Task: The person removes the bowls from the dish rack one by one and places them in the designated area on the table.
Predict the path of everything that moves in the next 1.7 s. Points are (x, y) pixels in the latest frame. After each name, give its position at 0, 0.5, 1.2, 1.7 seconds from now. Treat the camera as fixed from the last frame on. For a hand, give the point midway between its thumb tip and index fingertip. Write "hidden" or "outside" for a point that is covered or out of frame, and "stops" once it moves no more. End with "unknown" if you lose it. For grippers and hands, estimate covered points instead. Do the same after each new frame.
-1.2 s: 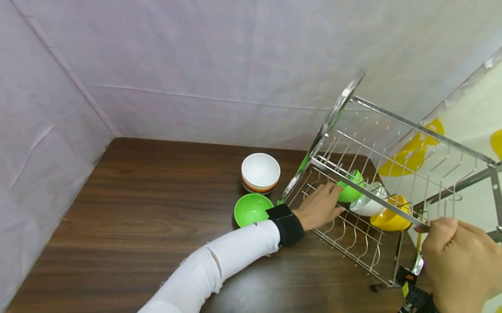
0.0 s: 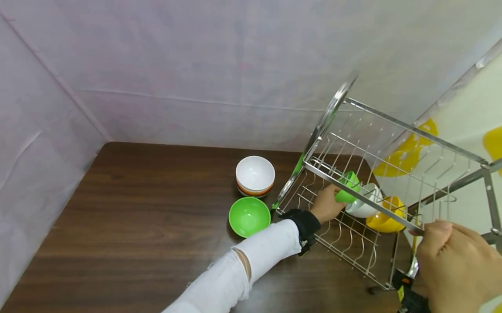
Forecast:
green bowl: (347, 188) (345, 189) (349, 195) (337, 203)
left hand: (341, 198) (335, 194) (339, 194) (328, 201)

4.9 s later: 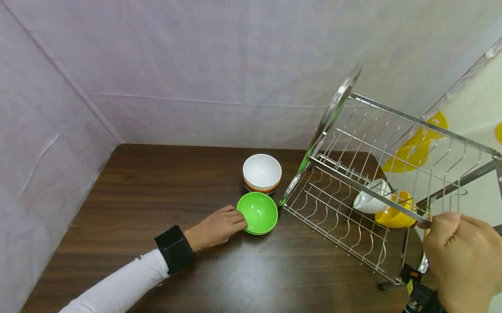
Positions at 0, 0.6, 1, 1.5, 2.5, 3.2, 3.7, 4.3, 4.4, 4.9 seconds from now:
white bowl: (371, 197) (371, 197) (371, 197) (371, 197) (374, 197) (376, 196) (377, 200) (379, 205) (377, 206) (362, 209)
left hand: (241, 226) (258, 216) (294, 209) (340, 209) (360, 198) (370, 207) (367, 202) (366, 201) (364, 202) (347, 212)

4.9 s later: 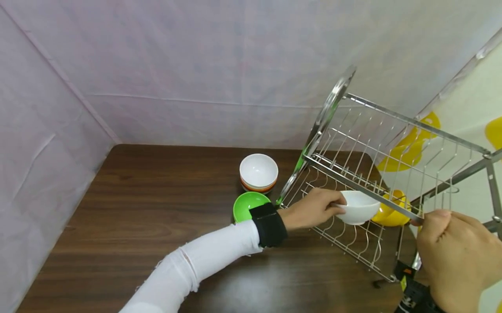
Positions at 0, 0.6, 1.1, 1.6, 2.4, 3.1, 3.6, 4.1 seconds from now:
white bowl: (357, 208) (330, 231) (273, 216) (252, 209) stops
left hand: (343, 211) (308, 239) (254, 228) (235, 221) (238, 224) (312, 222) (358, 220) (373, 211)

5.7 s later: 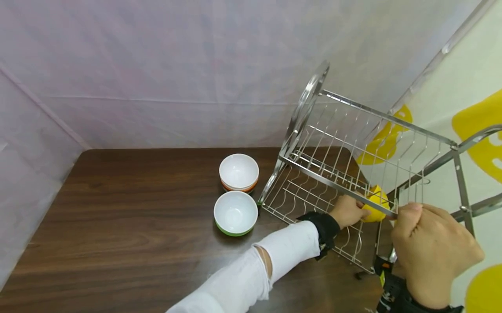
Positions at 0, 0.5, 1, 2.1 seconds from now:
yellow bowl: (376, 204) (375, 218) (310, 237) (234, 212)
left hand: (366, 207) (362, 218) (296, 244) (225, 230)

